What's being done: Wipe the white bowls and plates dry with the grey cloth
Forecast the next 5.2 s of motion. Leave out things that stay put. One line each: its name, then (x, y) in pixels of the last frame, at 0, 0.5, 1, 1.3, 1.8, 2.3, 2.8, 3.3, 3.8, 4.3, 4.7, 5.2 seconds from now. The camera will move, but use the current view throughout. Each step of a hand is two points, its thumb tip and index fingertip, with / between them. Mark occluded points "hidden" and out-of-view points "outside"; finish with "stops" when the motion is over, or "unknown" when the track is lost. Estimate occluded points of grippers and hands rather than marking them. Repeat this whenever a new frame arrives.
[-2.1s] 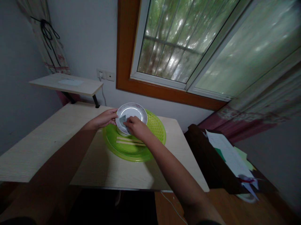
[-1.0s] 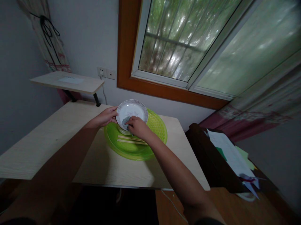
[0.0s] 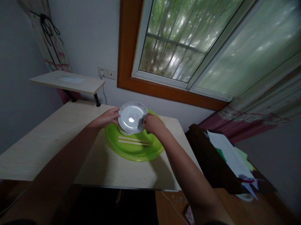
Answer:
grey cloth: (144, 122) (128, 131) (144, 119) (137, 128) (123, 119) (124, 118) (122, 113) (132, 103) (142, 121) (125, 127) (120, 114) (121, 116)
right hand: (145, 122)/(145, 123) (129, 129)/(125, 129) (148, 122)/(146, 122) (138, 129)/(136, 130) (125, 117)/(123, 115) (125, 122)/(123, 119) (125, 125)/(119, 118) (133, 113)/(129, 107) (146, 124)/(142, 122) (129, 127)/(123, 123) (123, 121)/(119, 117) (125, 121)/(120, 117)

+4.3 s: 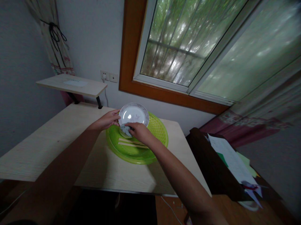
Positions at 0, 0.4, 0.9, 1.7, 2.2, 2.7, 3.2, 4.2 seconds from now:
grey cloth: (126, 129) (121, 117) (122, 118) (125, 112) (139, 112) (131, 128) (123, 117) (122, 118)
right hand: (130, 130)/(124, 125) (124, 123)/(120, 120) (126, 124)/(121, 120) (128, 121)/(123, 116) (141, 118)/(141, 117) (132, 129)/(134, 131) (127, 119)/(123, 115) (127, 125)/(120, 118)

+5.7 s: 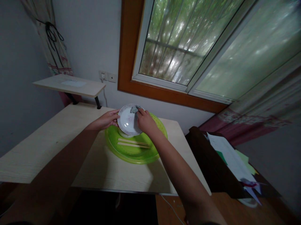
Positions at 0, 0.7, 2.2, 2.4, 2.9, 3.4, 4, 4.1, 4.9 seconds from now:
grey cloth: (135, 110) (123, 112) (122, 119) (125, 113) (139, 115) (132, 129) (126, 110) (133, 108) (133, 124)
right hand: (139, 118)/(137, 114) (129, 120)/(124, 113) (126, 123)/(121, 120) (129, 118)/(125, 115) (143, 121)/(141, 120) (135, 135)/(128, 133) (130, 118)/(127, 114) (135, 117)/(133, 113) (136, 132)/(134, 130)

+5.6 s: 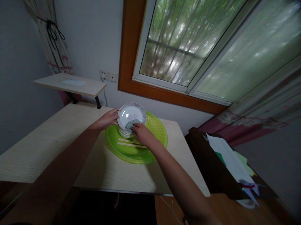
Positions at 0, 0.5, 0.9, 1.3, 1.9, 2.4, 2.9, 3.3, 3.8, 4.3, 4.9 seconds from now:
grey cloth: (131, 125) (129, 125) (128, 125) (129, 125) (120, 122) (131, 110) (132, 122) (121, 124) (130, 109) (134, 125) (119, 116)
left hand: (121, 117)/(125, 110) (120, 115)/(124, 110) (117, 115)/(121, 110) (122, 106)/(122, 109) (120, 106)/(119, 109) (121, 105)/(120, 110) (120, 106)/(119, 109) (119, 105)/(120, 109) (122, 106)/(121, 109) (121, 105)/(121, 109) (118, 102)/(122, 108)
right hand: (134, 131)/(130, 130) (132, 131)/(128, 129) (131, 132)/(127, 129) (131, 132)/(127, 130) (122, 127)/(117, 124) (135, 113)/(132, 110) (134, 127)/(134, 128) (122, 126)/(119, 122) (132, 112)/(129, 108) (135, 127)/(135, 123) (120, 115)/(118, 111)

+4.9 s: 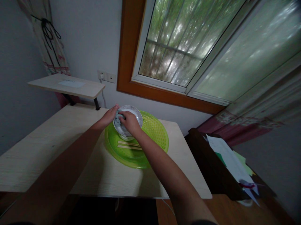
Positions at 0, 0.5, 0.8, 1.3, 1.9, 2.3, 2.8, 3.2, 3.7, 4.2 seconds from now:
grey cloth: (119, 118) (135, 117) (133, 128) (118, 123) (134, 115) (131, 130) (115, 117) (129, 112) (131, 129) (119, 119)
right hand: (120, 117)/(118, 113) (138, 118)/(136, 116) (135, 130)/(133, 129) (119, 122)/(115, 118) (138, 116)/(136, 115) (133, 131)/(131, 132) (118, 120)/(114, 117) (132, 115)/(130, 114) (134, 133)/(132, 132) (120, 122)/(117, 120)

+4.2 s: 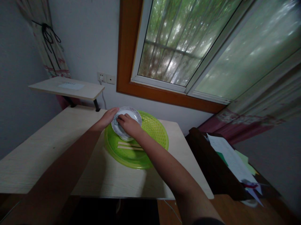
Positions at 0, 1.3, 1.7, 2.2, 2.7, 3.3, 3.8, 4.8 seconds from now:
grey cloth: (119, 119) (127, 110) (136, 121) (135, 134) (136, 118) (126, 134) (113, 130) (118, 136)
left hand: (120, 109)/(121, 112) (122, 115)/(123, 112) (121, 115)/(122, 111) (121, 115)/(122, 111) (122, 112)/(122, 111) (120, 108)/(121, 112) stops
right hand: (120, 123)/(117, 121) (130, 115)/(127, 109) (140, 122)/(138, 119) (139, 134)/(138, 132) (142, 119)/(139, 114) (131, 136)/(128, 135) (117, 131)/(112, 128) (122, 135)/(117, 133)

